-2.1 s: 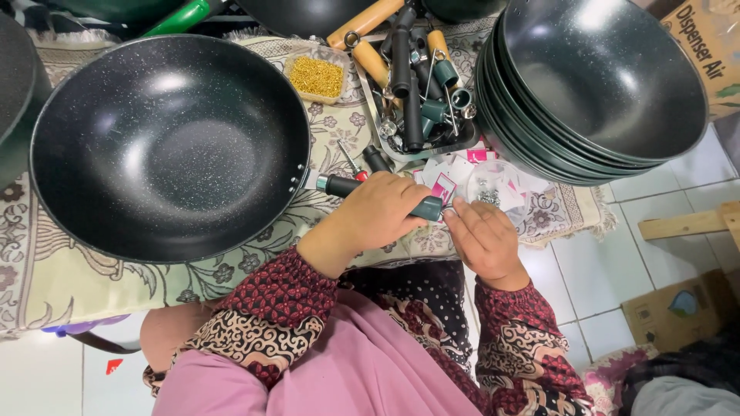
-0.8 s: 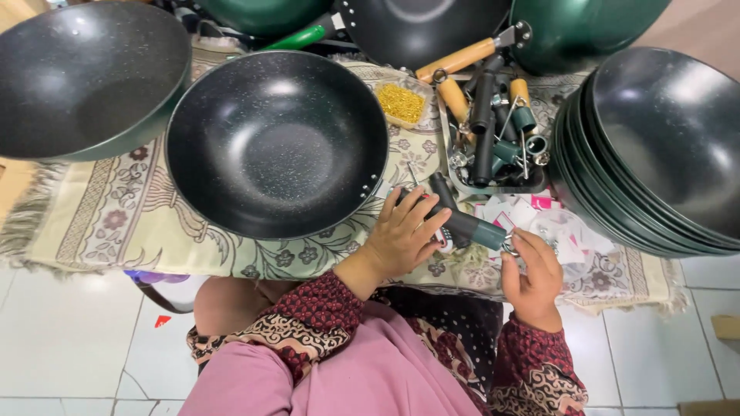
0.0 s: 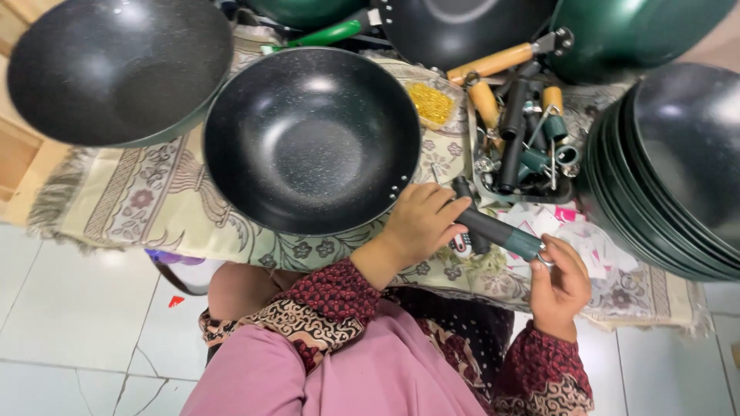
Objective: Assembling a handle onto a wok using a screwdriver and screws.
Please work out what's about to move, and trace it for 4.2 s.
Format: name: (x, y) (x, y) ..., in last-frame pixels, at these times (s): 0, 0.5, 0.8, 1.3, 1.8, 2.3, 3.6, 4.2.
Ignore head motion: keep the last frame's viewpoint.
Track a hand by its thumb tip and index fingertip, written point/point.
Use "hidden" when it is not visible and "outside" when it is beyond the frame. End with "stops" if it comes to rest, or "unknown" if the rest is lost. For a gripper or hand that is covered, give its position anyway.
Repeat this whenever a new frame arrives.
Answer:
left hand: (469, 228)/(470, 199) (471, 226)/(471, 198) (471, 228)/(469, 199) (482, 236)/(481, 208) (519, 260)/(531, 231) (516, 260)/(526, 231) (516, 263)/(521, 228) (496, 252)/(506, 217)
right hand: (533, 257)/(547, 242) (535, 255)/(545, 241) (536, 256)/(545, 244) (548, 261)/(554, 251) (548, 260)/(555, 249) (544, 261)/(549, 251) (545, 263)/(552, 254) (554, 273)/(575, 257)

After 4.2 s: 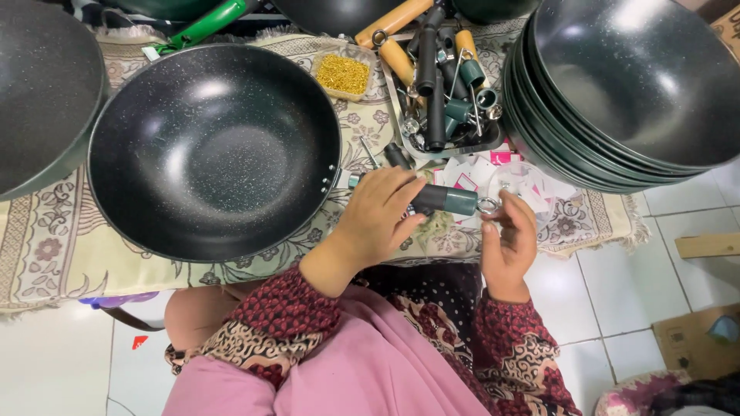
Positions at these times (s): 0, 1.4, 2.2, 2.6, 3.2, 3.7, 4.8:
left hand: (427, 215)/(427, 178) (307, 277)/(307, 261) (342, 266)/(347, 259) (423, 233)/(421, 221) (411, 229)/(425, 216) (405, 227)/(420, 214) (400, 215)/(423, 207)
right hand: (489, 222)/(504, 201) (397, 225)/(397, 213) (405, 228)/(401, 218) (410, 224)/(409, 220) (362, 82)/(358, 90) (345, 90)/(355, 90) (361, 34)/(350, 40)

